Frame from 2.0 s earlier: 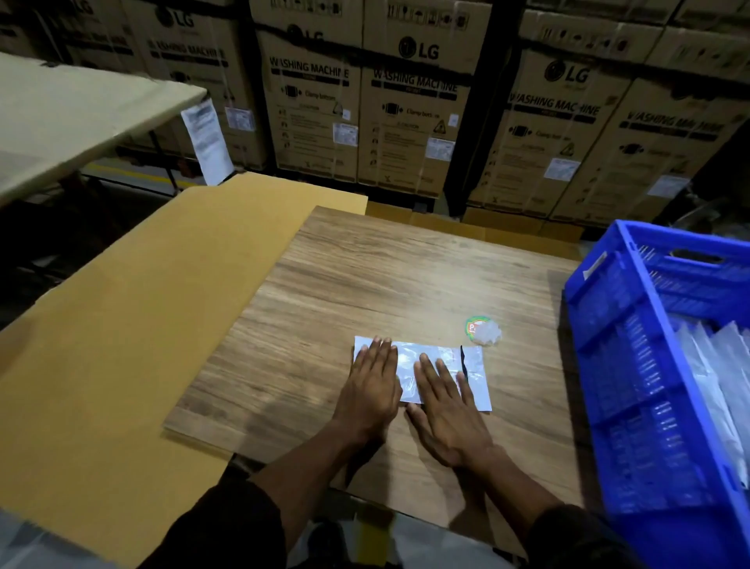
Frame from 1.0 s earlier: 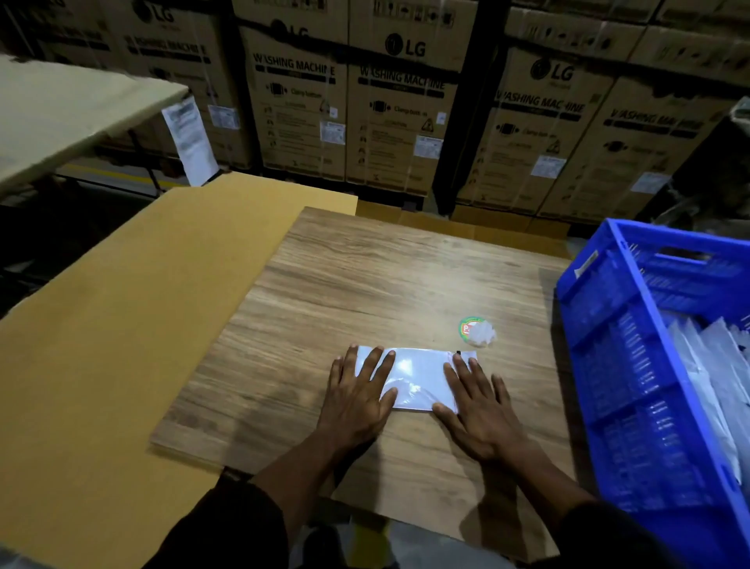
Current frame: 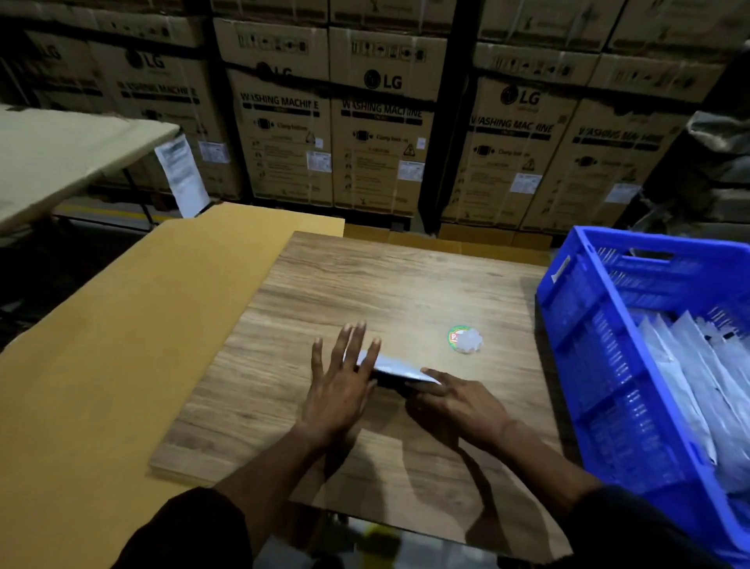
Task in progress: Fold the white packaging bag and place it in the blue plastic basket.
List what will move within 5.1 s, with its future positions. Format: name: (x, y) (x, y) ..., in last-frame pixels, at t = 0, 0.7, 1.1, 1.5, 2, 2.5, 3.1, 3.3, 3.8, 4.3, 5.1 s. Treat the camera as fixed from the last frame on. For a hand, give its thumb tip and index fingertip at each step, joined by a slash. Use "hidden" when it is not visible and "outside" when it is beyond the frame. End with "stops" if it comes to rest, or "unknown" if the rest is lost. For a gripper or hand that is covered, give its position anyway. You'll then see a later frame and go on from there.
white packaging bag: (398, 370) (425, 380) (426, 388) stops
left hand: (367, 383)/(370, 340) (399, 395)/(390, 385) (397, 390)/(391, 378) (395, 398)/(393, 371) (396, 391)/(392, 370) (394, 401)/(393, 371) (398, 387)/(393, 368) (407, 376)/(404, 370) (404, 383)/(405, 363) (402, 385)/(399, 366) (401, 393)/(385, 359)
right hand: (425, 407)/(417, 407) (419, 403)/(422, 374) (408, 396)/(405, 366) (408, 403)/(405, 367) (411, 390)/(407, 361) (419, 390)/(429, 359) (428, 396)/(440, 365) (422, 388)/(425, 358) (418, 393)/(415, 365) (417, 391)/(417, 361) (446, 399)/(461, 366)

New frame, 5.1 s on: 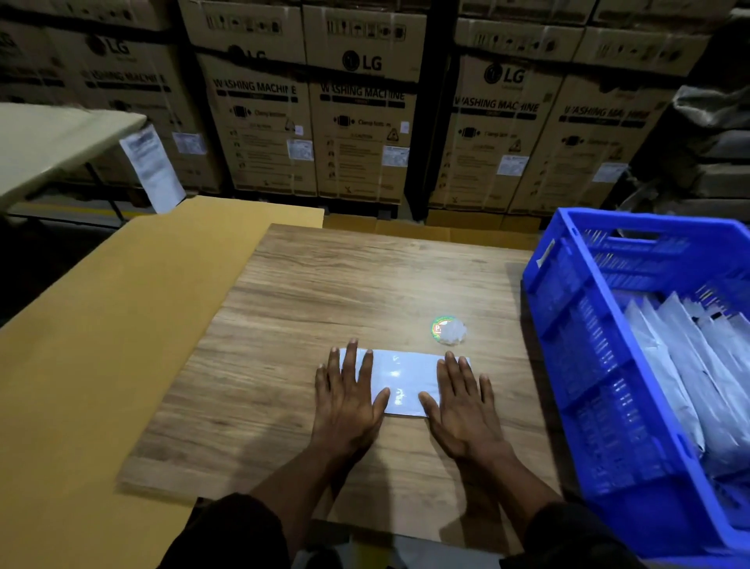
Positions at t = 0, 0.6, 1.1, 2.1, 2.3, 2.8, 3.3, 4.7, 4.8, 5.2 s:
white packaging bag: (403, 382) (406, 383) (406, 382) (404, 385) (407, 384) (410, 380) (405, 342) outside outside outside
left hand: (382, 389)/(365, 355) (377, 398)/(364, 364) (397, 384)/(392, 366) (391, 398)/(385, 363) (390, 400)/(386, 365) (357, 387)/(381, 367) (368, 362)/(351, 322) outside outside outside
right hand: (428, 393)/(444, 358) (402, 392)/(403, 356) (408, 390)/(412, 361) (418, 408)/(430, 363) (411, 420)/(409, 384) (406, 431)/(391, 407) (427, 397)/(413, 380) outside outside outside

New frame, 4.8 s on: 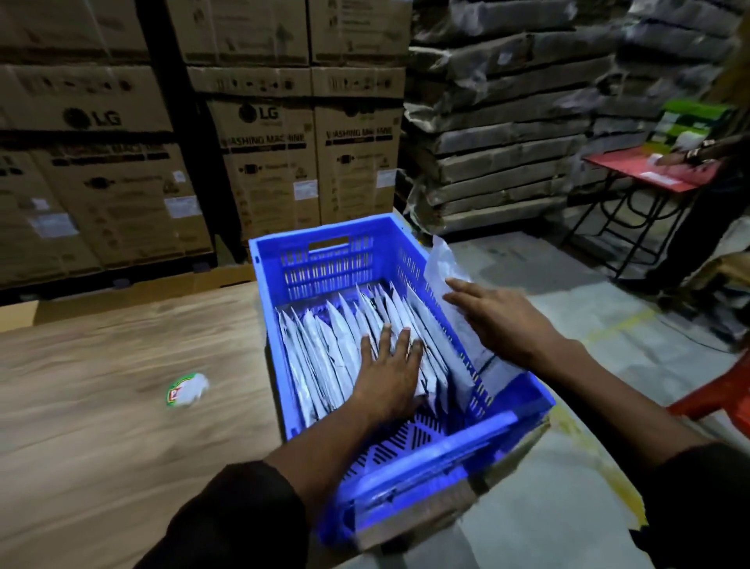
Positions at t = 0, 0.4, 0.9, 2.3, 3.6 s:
white packaging bag: (466, 317) (459, 315) (448, 313) hidden hidden
left hand: (428, 392)/(415, 335) (472, 387)/(443, 322) (451, 352)/(442, 332) (359, 340)/(315, 320) (378, 346)/(337, 337)
right hand: (474, 319)/(447, 300) (465, 311)/(436, 291) (454, 319)/(438, 304) (366, 344)/(360, 324) (380, 350)/(376, 318)

